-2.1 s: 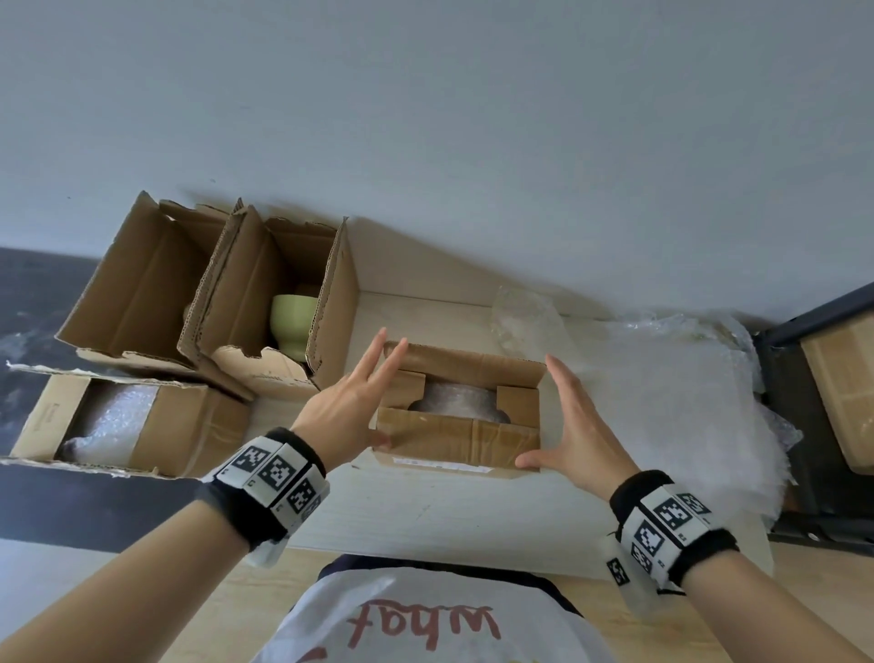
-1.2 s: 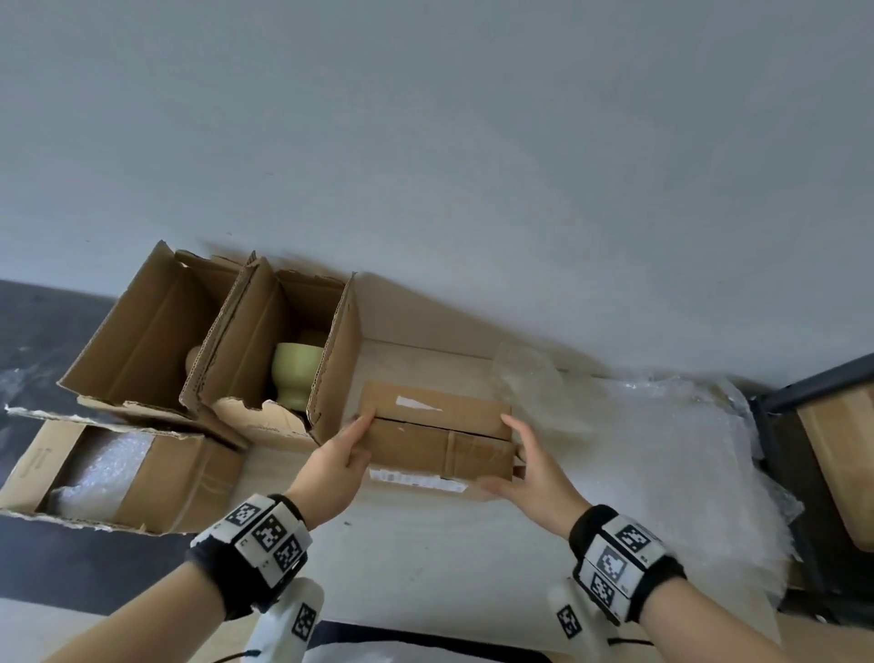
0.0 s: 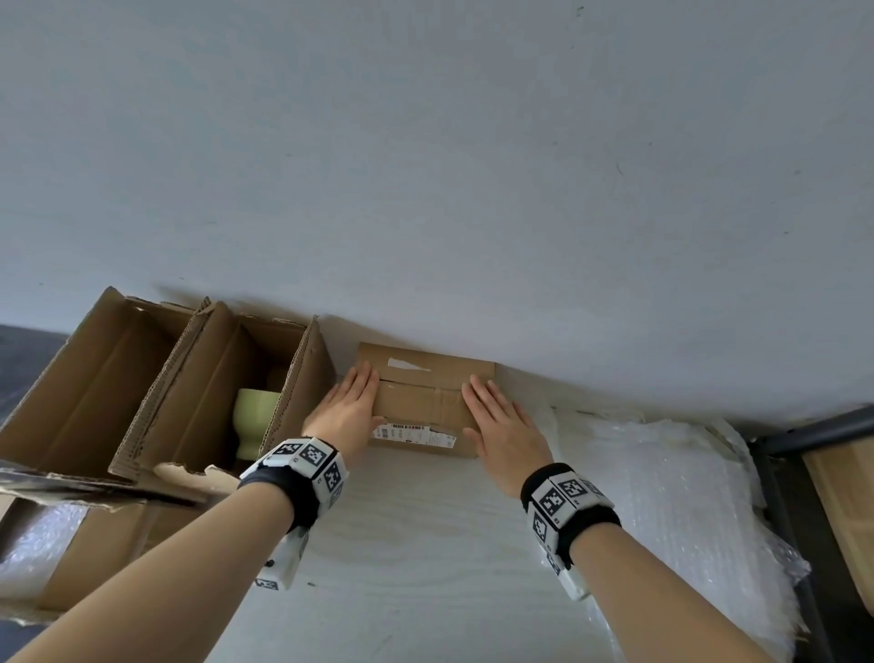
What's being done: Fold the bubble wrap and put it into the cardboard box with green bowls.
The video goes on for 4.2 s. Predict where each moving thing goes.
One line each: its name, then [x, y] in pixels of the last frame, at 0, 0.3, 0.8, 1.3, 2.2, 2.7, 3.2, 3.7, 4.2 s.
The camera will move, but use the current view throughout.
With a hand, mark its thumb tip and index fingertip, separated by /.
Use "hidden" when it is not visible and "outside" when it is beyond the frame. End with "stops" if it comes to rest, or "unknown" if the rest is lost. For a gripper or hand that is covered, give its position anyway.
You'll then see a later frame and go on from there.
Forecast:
cardboard box with green bowl: [235, 403] [235, 403] [242, 411] [249, 446] [237, 533] [226, 563] [265, 593] [425, 581] [448, 587]
left hand: [385, 412]/[372, 364] [384, 417]/[379, 368] [219, 498]/[245, 470] [207, 603]/[233, 588] outside [142, 655]/outside outside [299, 571]/[299, 568] [335, 565]/[327, 542]
right hand: [467, 424]/[469, 380] [469, 426]/[466, 381] [287, 414]/[311, 398] [306, 431]/[316, 434] [299, 409]/[298, 418] [295, 444]/[294, 443] [398, 523]/[393, 504] [575, 603]/[571, 576] [597, 624]/[594, 596]

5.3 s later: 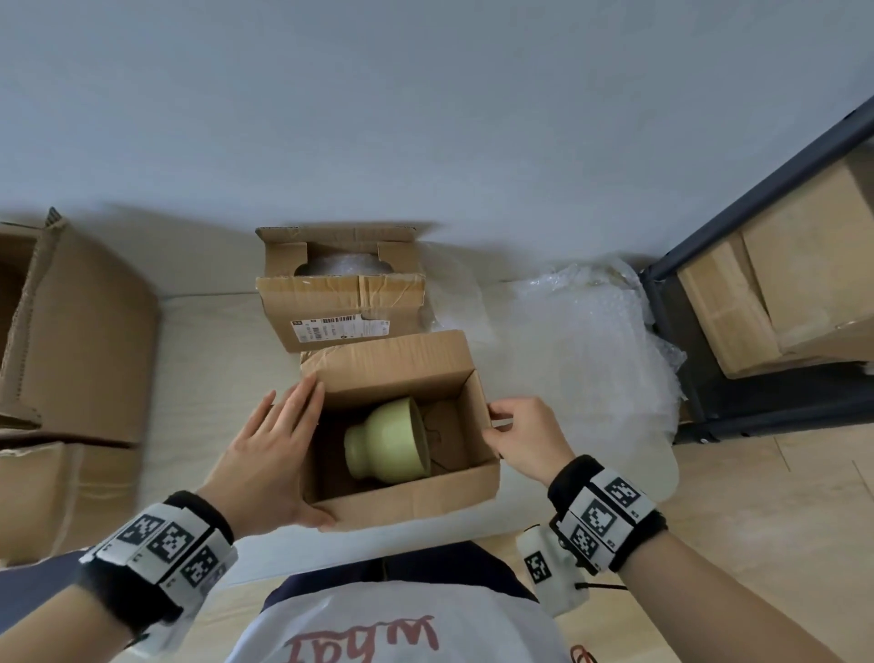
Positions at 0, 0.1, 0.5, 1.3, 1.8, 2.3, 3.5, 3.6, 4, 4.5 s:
cardboard box with green bowl: [396, 435] [392, 422] [388, 410] [391, 409] [383, 407] stops
crumpled bubble wrap piece: [453, 290] [453, 290] [453, 290] [521, 278] [570, 180] [439, 286] [384, 376] [387, 371] [410, 391] [438, 369]
left hand: [347, 529]/[321, 380] [340, 504]/[315, 362] [358, 466]/[315, 337] [358, 468]/[306, 336] [390, 294]/[340, 219] [332, 287]/[361, 289] [410, 409]/[394, 328] [395, 377]/[388, 326] [393, 383]/[395, 344] [374, 461]/[377, 433]
right hand: [485, 427]/[482, 404] [479, 416]/[475, 396] [505, 353]/[507, 334] [576, 265]/[574, 271] [670, 170]/[670, 139] [558, 262]/[537, 230] [403, 334]/[417, 285] [414, 329]/[428, 268] [439, 379]/[431, 308] [458, 365]/[461, 351]

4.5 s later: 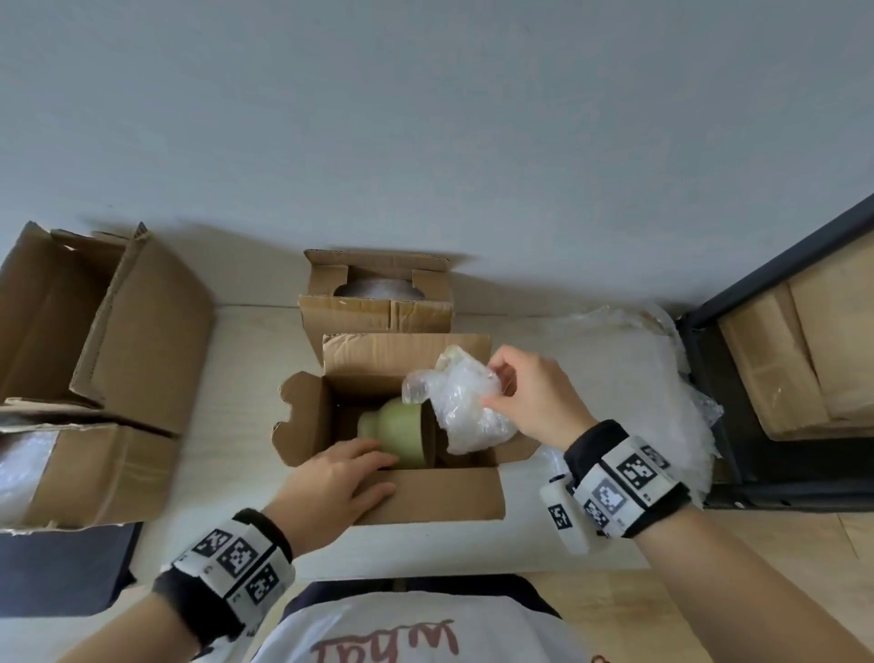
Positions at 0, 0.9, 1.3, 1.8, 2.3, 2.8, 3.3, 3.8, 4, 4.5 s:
crumpled bubble wrap piece: [464, 399] [442, 423] [449, 436] stops
crumpled bubble wrap piece: [601, 323] [601, 323] [601, 323] [592, 325] [563, 292] [635, 179] [473, 275] [450, 344] [449, 332] [437, 335]
left hand: [393, 482]/[400, 455] [400, 486]/[399, 420] [401, 491]/[398, 419] [413, 486]/[397, 433] [407, 493]/[397, 422] [439, 434]/[436, 355] [448, 284]/[454, 282] [388, 321]/[415, 308] [388, 317]/[407, 295] [374, 314]/[401, 323]
right hand: [484, 397]/[488, 383] [443, 444]/[435, 430] [479, 364]/[460, 360] [590, 331]/[587, 316] [611, 288]/[601, 290] [700, 187]/[704, 173] [543, 284]/[528, 256] [536, 345]/[500, 352] [516, 344]/[507, 335] [499, 352]/[487, 334]

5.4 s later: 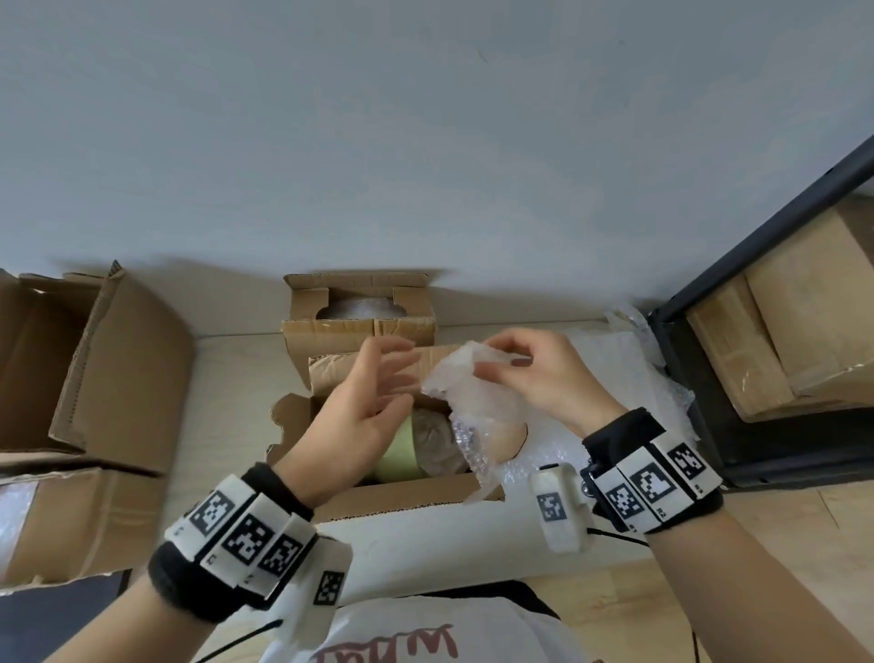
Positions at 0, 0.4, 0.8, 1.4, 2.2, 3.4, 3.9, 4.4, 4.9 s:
crumpled bubble wrap piece: [478, 403] [457, 444] [442, 446] [448, 445] [443, 440] stops
small bubble wrap scrap: [631, 327] [631, 327] [631, 327] [631, 327] [628, 317] [495, 285] [395, 363] [349, 406] [343, 426]
left hand: [407, 393]/[418, 357] [408, 497]/[392, 446] [416, 493]/[396, 434] [414, 495]/[399, 429] [424, 514]/[403, 442] [454, 313]/[439, 265] [347, 363]/[359, 333] [289, 401]/[319, 366] [329, 476]/[311, 423]
right hand: [469, 369]/[478, 343] [455, 427]/[455, 410] [452, 418]/[445, 420] [444, 446]/[444, 444] [606, 334]/[605, 328] [515, 272]/[529, 227] [446, 317]/[422, 332] [353, 395]/[343, 362] [355, 398]/[345, 392]

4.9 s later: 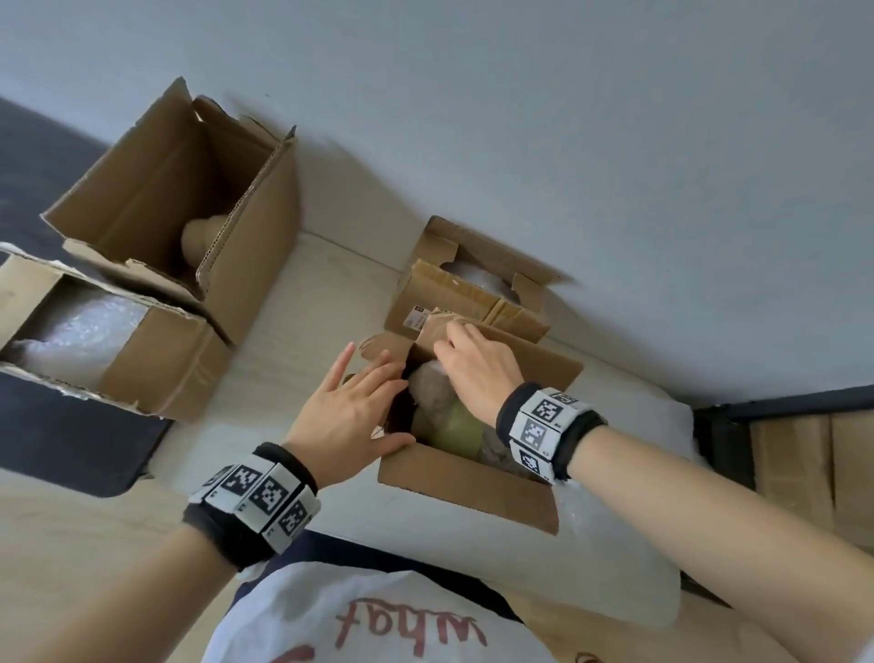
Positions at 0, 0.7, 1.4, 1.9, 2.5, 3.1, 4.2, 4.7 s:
cardboard box with green bowl: [475, 427] [470, 419] [476, 418] [482, 413] [476, 413] [483, 422] [499, 436] [499, 436]
small bubble wrap scrap: [432, 387] [421, 407] [415, 385] stops
rectangular bubble wrap sheet: hidden hidden [660, 446] [660, 446] [674, 453] [753, 426] [712, 352] [697, 360]
left hand: [420, 432]/[410, 373] [420, 448]/[395, 349] [419, 455]/[404, 387] [429, 446]/[398, 370] [401, 462]/[404, 379] [415, 464]/[416, 368] [638, 269]/[638, 236] [520, 311]/[529, 287]
right hand: [455, 367]/[446, 357] [417, 411]/[418, 408] [500, 372]/[483, 357] [594, 459]/[636, 441] [603, 461]/[609, 458] [764, 444]/[763, 432] [739, 368]/[763, 316] [702, 347]/[726, 343]

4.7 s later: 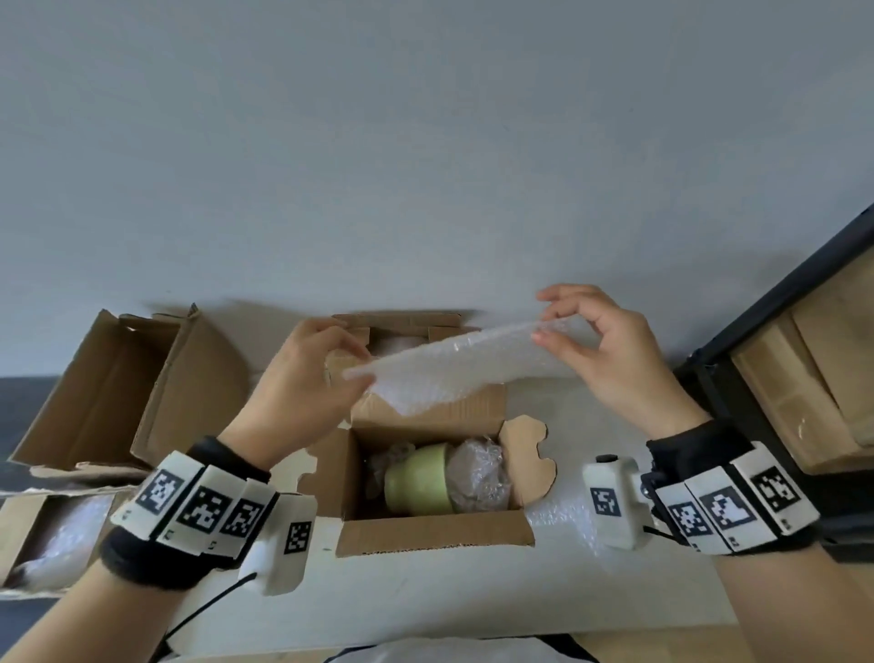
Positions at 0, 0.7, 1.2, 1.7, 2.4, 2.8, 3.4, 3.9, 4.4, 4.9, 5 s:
rectangular bubble wrap sheet: [457, 362] [430, 356] [414, 458] [357, 402] [360, 476] [362, 475] [360, 484] [386, 475] [414, 465] stops
left hand: [379, 374]/[373, 352] [381, 356]/[400, 341] [341, 418]/[377, 425] [308, 447]/[315, 411] [357, 529]/[346, 512] [359, 524]/[343, 464] [369, 538]/[344, 469] [385, 533]/[375, 491] [419, 523]/[420, 497] stops
right hand: [534, 335]/[540, 325] [476, 376]/[473, 378] [503, 379]/[458, 397] [429, 402]/[423, 415] [427, 496]/[398, 494] [400, 514]/[368, 510] [429, 498]/[401, 504] [560, 413]/[545, 405] [600, 486]/[614, 458] [617, 477]/[615, 471] [622, 469]/[620, 470]

